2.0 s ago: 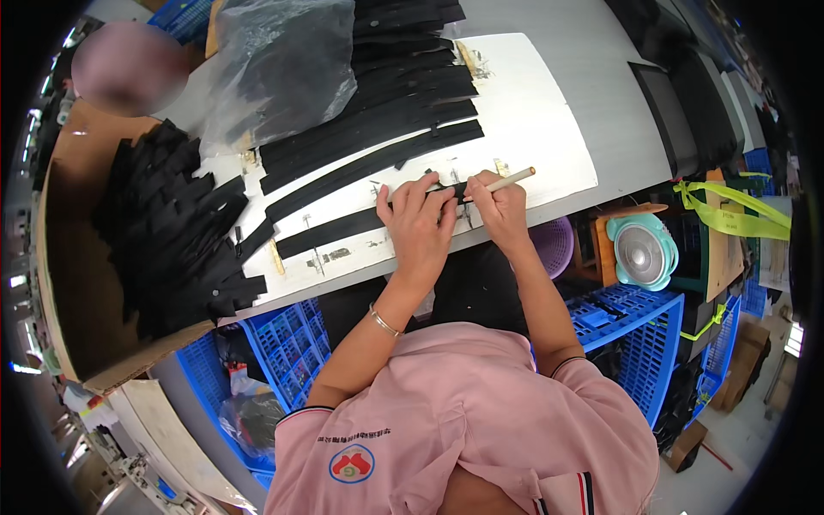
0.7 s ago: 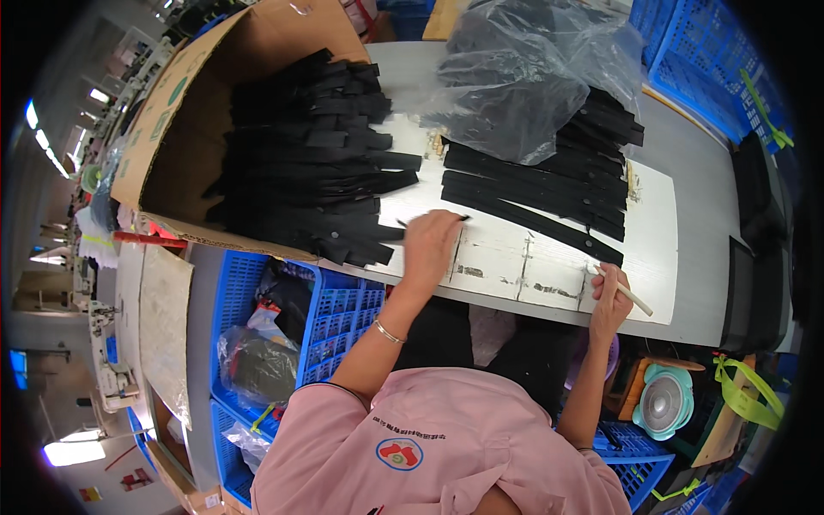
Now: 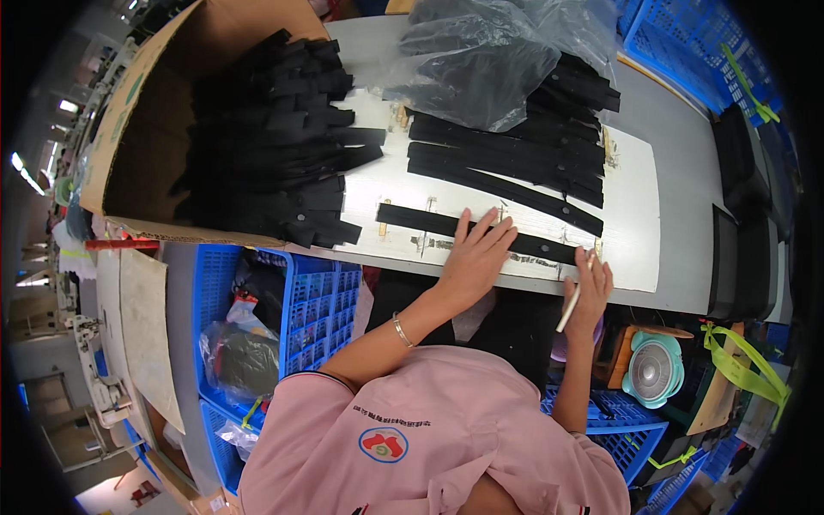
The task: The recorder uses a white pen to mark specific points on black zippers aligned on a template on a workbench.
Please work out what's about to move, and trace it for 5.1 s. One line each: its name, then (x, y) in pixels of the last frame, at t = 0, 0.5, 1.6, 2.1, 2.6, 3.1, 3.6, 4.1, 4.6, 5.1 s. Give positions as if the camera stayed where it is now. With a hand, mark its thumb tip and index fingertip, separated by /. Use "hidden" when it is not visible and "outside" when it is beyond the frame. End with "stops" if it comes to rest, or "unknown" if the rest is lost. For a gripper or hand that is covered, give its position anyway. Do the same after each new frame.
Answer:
white marking pen: (573, 300) (584, 305) (477, 226) (477, 232) (539, 247) (532, 249) (527, 250) (598, 258) (587, 250) (584, 241)
left hand: (505, 257)/(513, 233) (436, 261)/(420, 221) (442, 260)/(424, 223) (440, 260)/(422, 224) (442, 260)/(427, 223) (489, 271)/(488, 238) (485, 268)/(487, 237) (492, 266)/(492, 236) (548, 255)/(549, 245) (546, 249)/(547, 238)
right hand: (570, 279)/(580, 252) (581, 278)/(591, 252) (444, 218)/(442, 221) (444, 228)/(441, 235) (514, 230)/(509, 232) (509, 232)/(506, 234) (506, 238)/(505, 250) (580, 239)/(570, 244) (569, 235)/(562, 240) (564, 236)/(560, 243)

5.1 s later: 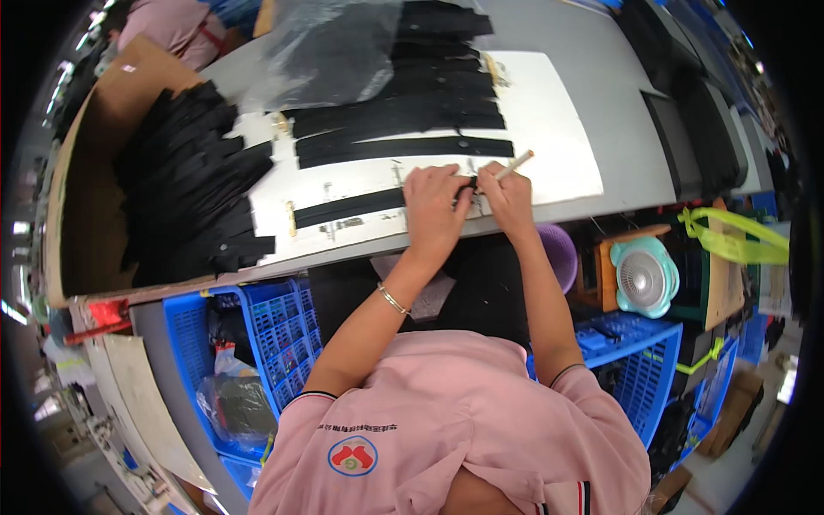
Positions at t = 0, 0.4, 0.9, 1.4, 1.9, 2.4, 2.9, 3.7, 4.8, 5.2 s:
white marking pen: (506, 171) (535, 180) (532, 173) (532, 168) (527, 171) (498, 190) (468, 242) (529, 229) (380, 191) (376, 195)
black zipper: (400, 197) (398, 174) (407, 146) stops
black zipper: hidden hidden hidden hidden hidden hidden (352, 218) (408, 195) (402, 199) (402, 199)
left hand: (467, 193)/(464, 182) (452, 183)/(459, 162) (255, 193)/(236, 157) (225, 204)/(230, 186) (276, 188)/(259, 164) (280, 206)/(273, 192) (428, 213)/(425, 191) (352, 238)/(324, 208) unknown
right hand: (482, 173)/(483, 183) (509, 169)/(498, 181) (507, 161)/(496, 171) (503, 157)/(495, 168) (500, 163)/(493, 174) (478, 166)/(476, 146) (454, 217)/(458, 191) (519, 205)/(518, 180) (347, 194)/(351, 196) (345, 202)/(350, 208)

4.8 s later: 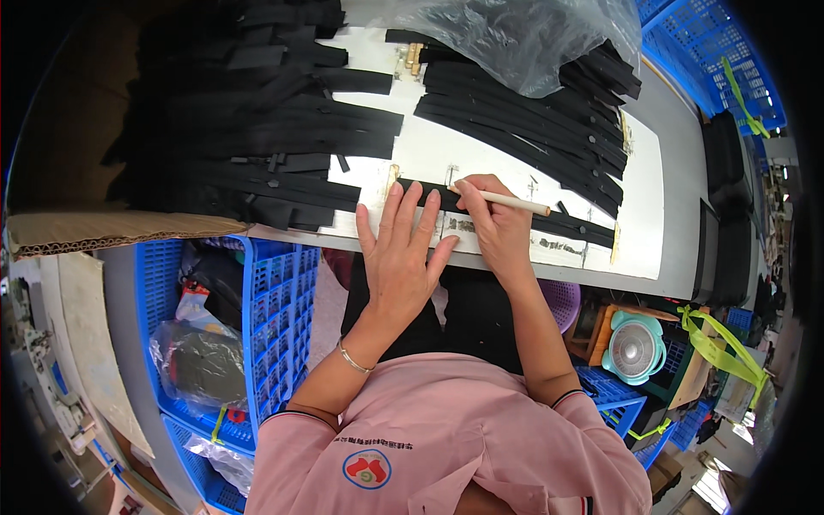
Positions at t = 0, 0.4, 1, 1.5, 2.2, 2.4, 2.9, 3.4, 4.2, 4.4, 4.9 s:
white marking pen: (502, 200) (497, 202) (577, 222) (565, 219) (564, 224) (623, 234) (621, 242) (608, 242) (608, 238) (622, 246) (581, 223)
black zipper: (512, 214) (512, 214) (512, 214) (512, 214) (512, 214) (512, 214) (512, 214) (512, 214) (512, 214) (512, 214) (520, 178)
right hand: (463, 186)/(458, 188) (458, 194)/(454, 201) (555, 200)/(538, 204) (542, 201)/(530, 207) (539, 215)/(530, 225) (602, 215)/(587, 221) (607, 220)/(591, 221) (592, 222)/(586, 224) (588, 227)/(580, 234) (601, 229)/(589, 235) (559, 208)/(580, 202)

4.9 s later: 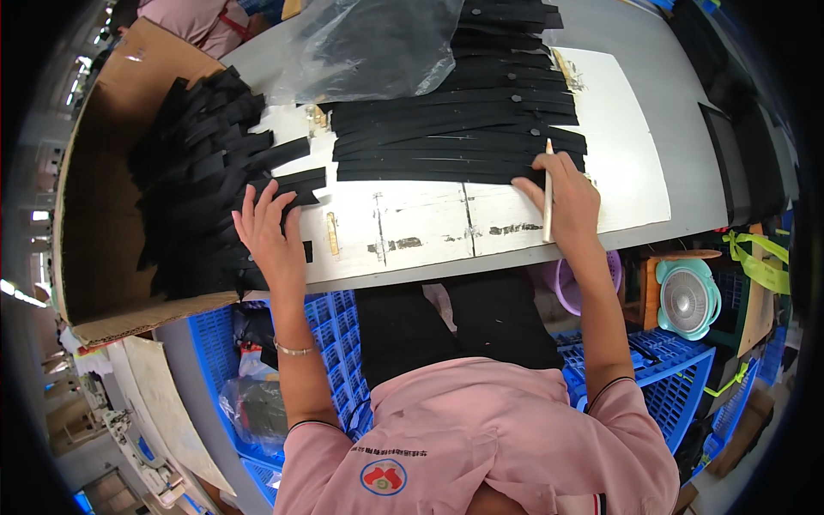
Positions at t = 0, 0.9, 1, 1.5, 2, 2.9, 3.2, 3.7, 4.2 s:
white marking pen: (548, 191) (588, 259) (585, 264) (558, 253) (433, 211) (432, 216) (495, 206) (519, 200) (518, 204)
black zipper: (264, 193) (461, 213) stops
left hand: (295, 211)/(294, 197) (444, 245)/(438, 209) (432, 251)/(421, 215) (392, 261)/(368, 228) (397, 260)/(372, 224) (397, 259)/(374, 223) (396, 260)/(372, 225) (450, 252)/(438, 217) (460, 228)/(458, 217)
right hand: (518, 184)/(538, 169) (569, 232)/(579, 212) (572, 231)/(580, 214) (533, 220)/(524, 203) (396, 210)/(395, 211) (394, 224)/(396, 232) (459, 199)/(450, 213) (486, 189)/(476, 201) (486, 191)/(477, 199)

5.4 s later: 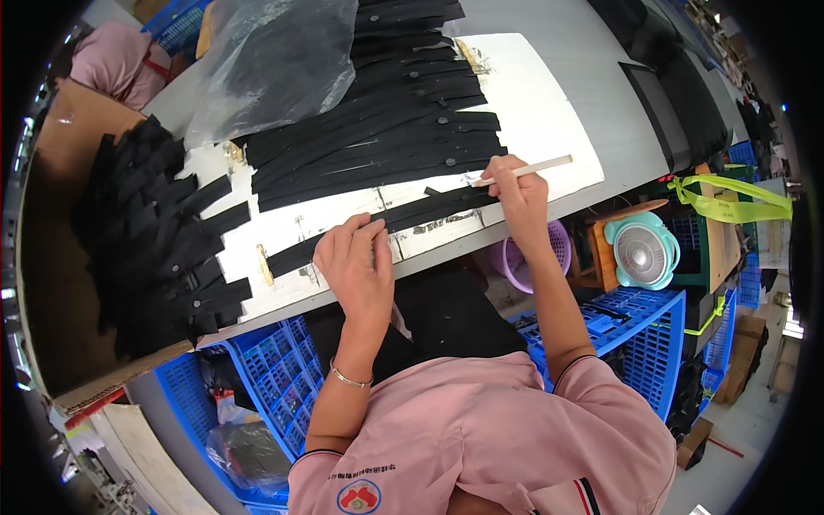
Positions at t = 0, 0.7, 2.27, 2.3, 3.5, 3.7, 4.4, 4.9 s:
white marking pen: (523, 170) (510, 180) (524, 175) (523, 177) (473, 246) (467, 252) (472, 252) (514, 232)
black zipper: hidden hidden hidden hidden (354, 237) (351, 234) (357, 210) (386, 215)
black zipper: hidden hidden hidden hidden (329, 219) (325, 210) (326, 183) (300, 195)
left hand: (384, 236)/(381, 225) (462, 207)/(458, 198) (241, 230)/(231, 208) (239, 229)/(229, 209) (351, 256)/(335, 228) (360, 243)/(334, 214) (361, 217)/(331, 184) (358, 256)/(326, 220)
right hand: (495, 162)/(484, 181) (477, 171)/(474, 183) (494, 168)/(482, 177) (490, 168)/(477, 173) (452, 235)/(450, 205) (449, 242)/(448, 213) (455, 238)/(457, 211) (499, 214)/(501, 192)

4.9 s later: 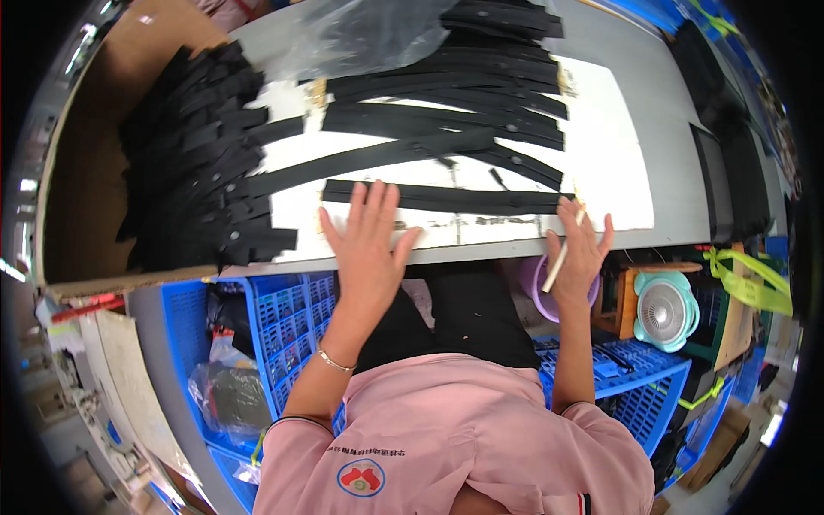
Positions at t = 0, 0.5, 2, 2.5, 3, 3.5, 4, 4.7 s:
white marking pen: (563, 251) (572, 246) (417, 198) (511, 187) (508, 187) (501, 191) (574, 184) (572, 193)
left hand: (411, 231)/(392, 188) (395, 250)/(363, 210) unknown
right hand: (553, 231)/(561, 210) (560, 225)/(568, 204) (382, 201)/(384, 211) (479, 177)/(466, 191) (477, 175)/(467, 188) (469, 186)/(464, 202) (547, 173)/(529, 188) (550, 180)/(535, 188)

